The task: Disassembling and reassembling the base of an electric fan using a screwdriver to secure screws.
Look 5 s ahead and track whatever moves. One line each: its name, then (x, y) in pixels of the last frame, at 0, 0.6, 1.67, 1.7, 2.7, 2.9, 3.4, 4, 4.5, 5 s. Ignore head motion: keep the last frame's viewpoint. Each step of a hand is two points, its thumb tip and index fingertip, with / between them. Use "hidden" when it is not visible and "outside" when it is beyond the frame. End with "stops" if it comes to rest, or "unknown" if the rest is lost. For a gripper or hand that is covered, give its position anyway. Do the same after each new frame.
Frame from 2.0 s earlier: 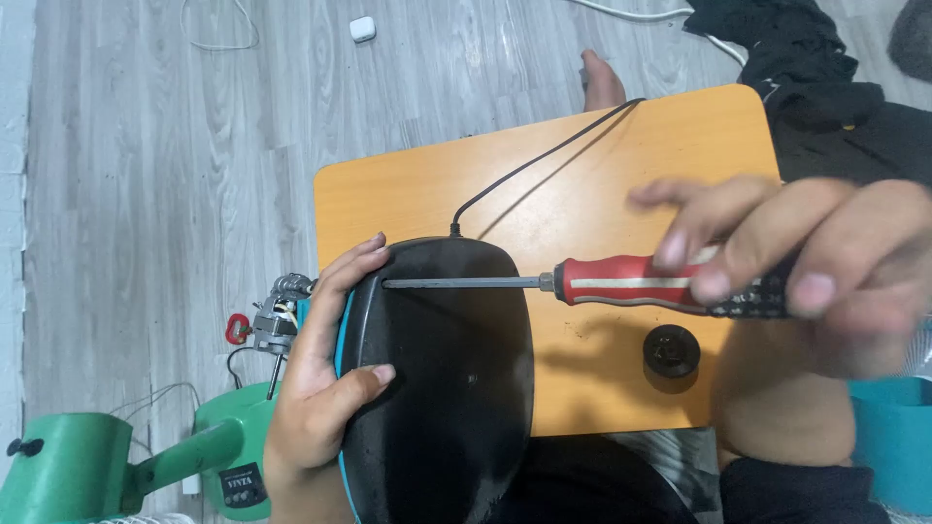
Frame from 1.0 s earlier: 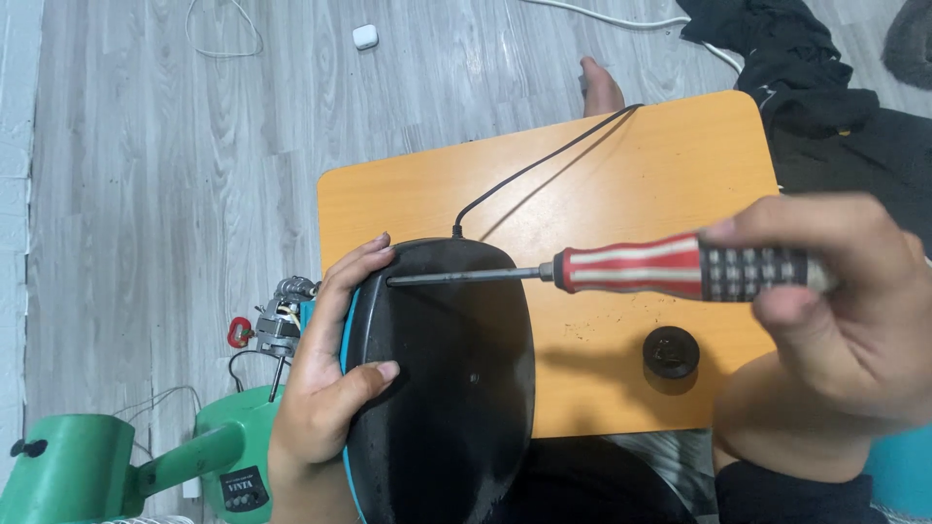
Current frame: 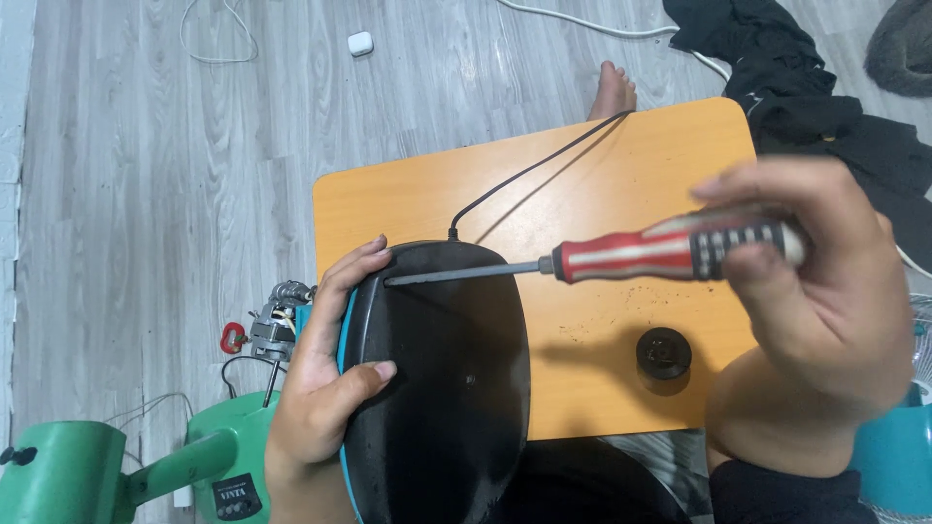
screwdriver with stars-and-stripes handle: (590, 261) (585, 258) (597, 259) (597, 264) (597, 244) (598, 267) (635, 240) (677, 259) (673, 256) (669, 224)
small silver screw: hidden hidden hidden hidden hidden (390, 284) (398, 275) (413, 311) (412, 321) (399, 338)
left hand: (386, 382)/(391, 264) (386, 387)/(390, 267) (390, 384)/(393, 262) (390, 384)/(393, 262) (390, 382)/(393, 261) (389, 385)/(392, 262) (387, 386)/(391, 263) (429, 356)/(406, 287) (424, 342)/(420, 318) (411, 359)/(414, 344)
right hand: (721, 247)/(719, 179) (715, 290)/(702, 238) (682, 332)/(721, 204) (682, 325)/(709, 215) (702, 254)/(783, 109) (701, 313)/(778, 264) (759, 267)/(844, 210) (840, 267)/(912, 207) (847, 253)/(911, 192) (759, 194)/(790, 160)

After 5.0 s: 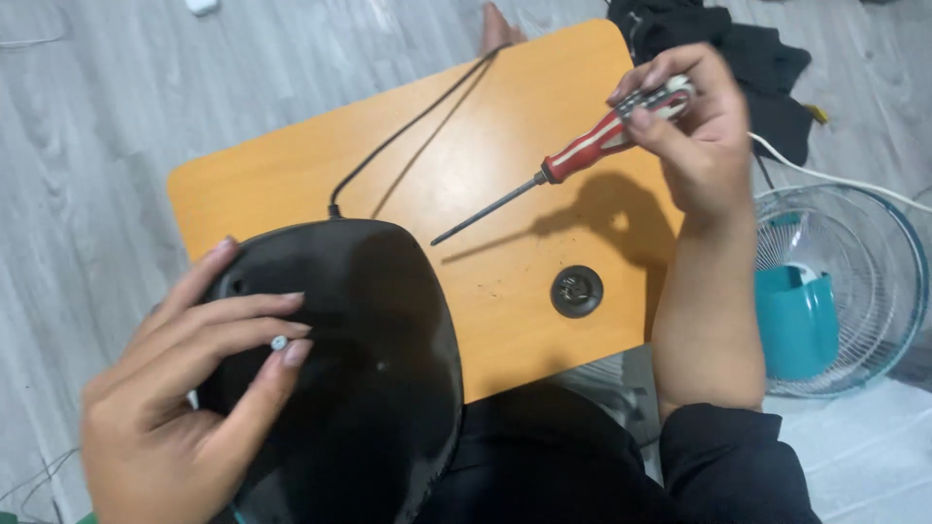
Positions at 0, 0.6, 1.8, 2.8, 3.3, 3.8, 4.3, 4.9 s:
screwdriver with stars-and-stripes handle: (562, 164) (523, 201) (450, 125) stops
teal electric fan with black base plate: (338, 371) (343, 367) (344, 348) (337, 368) (321, 417) (295, 418) (281, 437) (294, 435)
small silver screw: (278, 344) (308, 363) (598, 286) hidden hidden hidden hidden hidden
left hand: (300, 363)/(296, 347) (321, 387)/(329, 359) (291, 387)/(300, 358) (255, 424)/(191, 250) (262, 508)/(210, 372) outside/(135, 409) (145, 460)/(197, 335) (179, 439)/(271, 373)
right hand: (635, 120)/(657, 81) (566, 205)/(565, 181) (607, 300)/(611, 281) (483, 301)/(477, 257) (393, 314)/(378, 262) (328, 299)/(318, 235) (311, 322)/(298, 249) (461, 125)/(455, 90)

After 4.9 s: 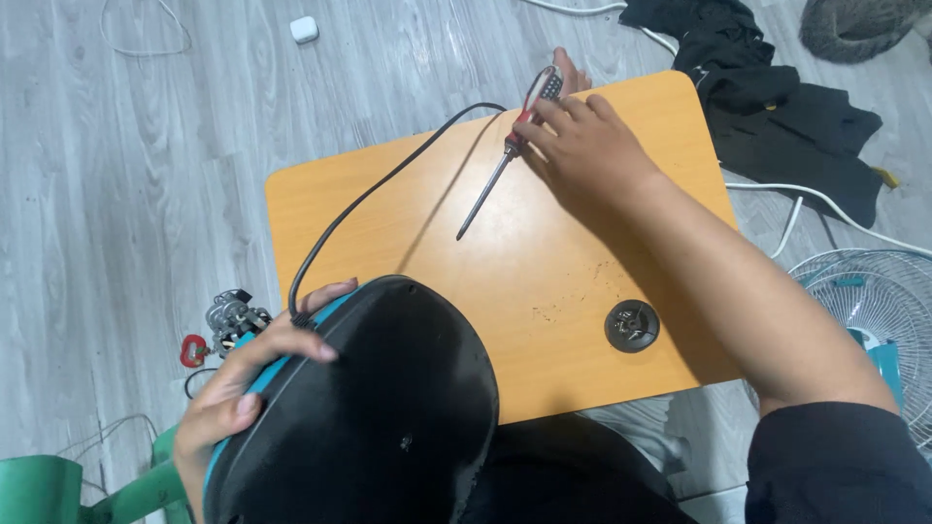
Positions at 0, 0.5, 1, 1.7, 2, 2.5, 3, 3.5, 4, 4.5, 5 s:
screwdriver with stars-and-stripes handle: (511, 150) (528, 154) (562, 179) (549, 273) (531, 273) (519, 271) (508, 283) (518, 300) (616, 318) (562, 295) (513, 269)
teal electric fan with black base plate: (355, 422) (369, 404) (354, 396) (360, 389) (358, 388) (355, 400) (353, 399) (358, 408) (370, 399) (352, 373) (349, 375)
left hand: (261, 409)/(339, 362) (244, 439)/(305, 409) (212, 461)/(270, 403) (229, 455)/(282, 394) (225, 457)/(278, 401) (222, 472)/(279, 411) (225, 460)/(285, 398) (233, 451)/(246, 340) (273, 411)/(344, 276) (245, 401)/(267, 283) (252, 398)/(287, 275)
right hand: (527, 151)/(525, 118) (557, 128)/(563, 99) (621, 196)/(636, 166) (635, 272)/(681, 244) (620, 274)/(667, 242) (574, 334)/(645, 256) (556, 330)/(608, 308) (582, 377)/(656, 331) (714, 366)/(798, 310) (665, 317)/(743, 259) (602, 296)/(675, 230)

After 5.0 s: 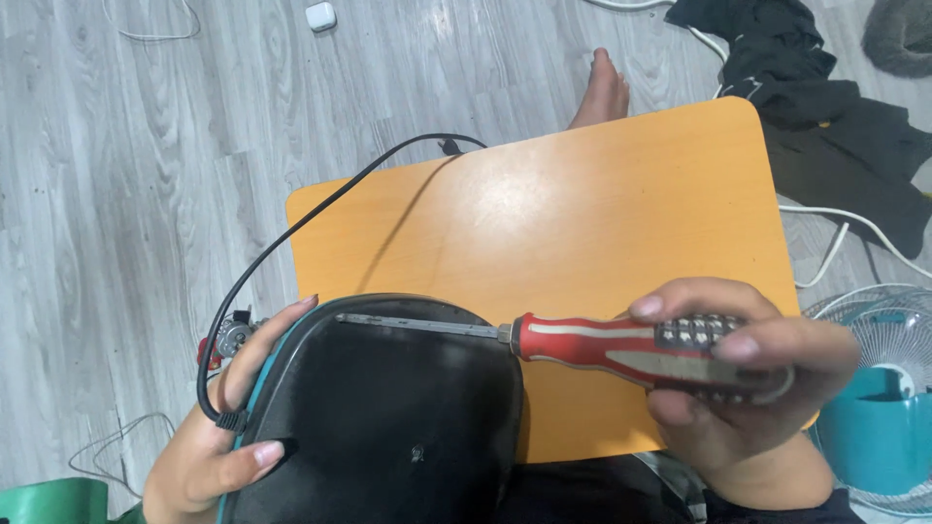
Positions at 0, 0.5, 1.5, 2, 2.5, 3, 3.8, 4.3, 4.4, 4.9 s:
screwdriver with stars-and-stripes handle: (550, 341) (556, 368) (538, 350) (551, 358) (561, 367) (564, 360) (552, 360) (581, 355) (586, 361) (566, 346)
teal electric fan with black base plate: (370, 434) (386, 430) (387, 451) stops
left hand: (272, 463)/(309, 321) (311, 447)/(343, 301) (297, 451)/(337, 298) (297, 450)/(340, 300) (299, 448)/(346, 297) (300, 444)/(356, 301) (303, 452)/(354, 301) (310, 436)/(356, 294) stops
right hand: (654, 399)/(747, 342) (642, 446)/(679, 419) (566, 404)/(602, 370) (602, 460)/(667, 426) (652, 464)/(703, 480) (620, 425)/(692, 337) (608, 462)/(643, 438) (641, 411)/(705, 336) (654, 441)/(704, 309) (606, 379)/(674, 375)

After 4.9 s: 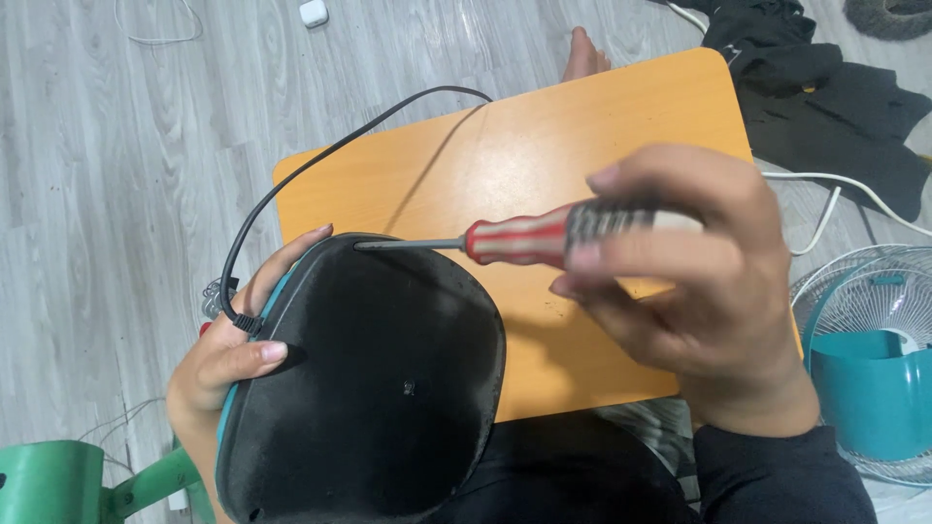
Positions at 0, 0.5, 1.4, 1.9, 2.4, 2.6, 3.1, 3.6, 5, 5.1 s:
screwdriver with stars-and-stripes handle: (504, 242) (506, 265) (512, 252) (517, 248) (567, 249) (577, 267) (546, 278) (627, 191) (588, 216) (588, 216)
teal electric fan with black base plate: (360, 383) (361, 386) (358, 381) (357, 380) (358, 382) (354, 383) (357, 387) (355, 387) (332, 403) (329, 404)
small silver screw: hidden hidden hidden (354, 243) (359, 258) (342, 295) (293, 331) (290, 316) hidden hidden
left hand: (277, 358)/(330, 239) (278, 359)/(330, 242) (334, 273)/(351, 221) (279, 338)/(313, 238) (274, 349)/(266, 242) (279, 351)/(206, 233) (316, 358)/(320, 298) (300, 334)/(311, 317) (279, 335)/(300, 313) (278, 336)/(299, 312)
right hand: (549, 279)/(596, 249) (556, 333)/(592, 284) (561, 335)/(595, 254) (571, 297)/(626, 279) (653, 291)/(765, 255) (681, 293)/(798, 262) (661, 297)/(771, 251) (734, 170)/(816, 113) (296, 330)/(264, 311) (292, 327)/(269, 317)

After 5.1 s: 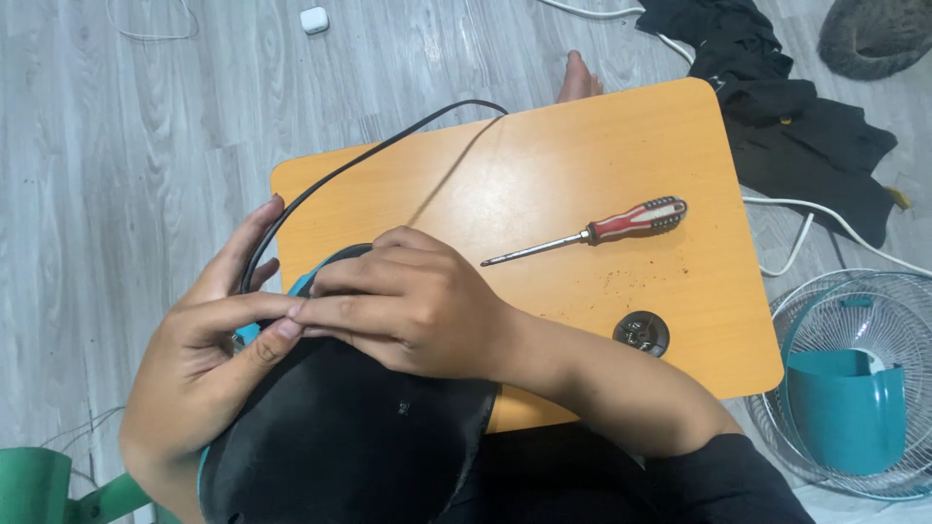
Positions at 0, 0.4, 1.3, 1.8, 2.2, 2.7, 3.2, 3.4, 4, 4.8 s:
teal electric fan with black base plate: (351, 402) (359, 385) (360, 372) (360, 380) (338, 388) (294, 329) (353, 293) (354, 296) (350, 325) (367, 347)
left hand: (302, 332)/(322, 308) (297, 323)/(325, 282) (263, 312)/(300, 274) (262, 363)/(217, 260) (249, 404)/(250, 302) (202, 397)/(144, 298) (279, 388)/(190, 324) (267, 405)/(161, 332) (197, 338)/(233, 289) (369, 335)/(384, 226)
right hand: (320, 322)/(300, 310) (576, 324)/(576, 307) (642, 364)/(653, 346) (466, 374)/(485, 281) (456, 362)/(456, 279) (402, 256)/(421, 167) (445, 211)/(458, 164) (437, 220)/(451, 169) (414, 257)/(431, 191) (407, 282)/(415, 213)

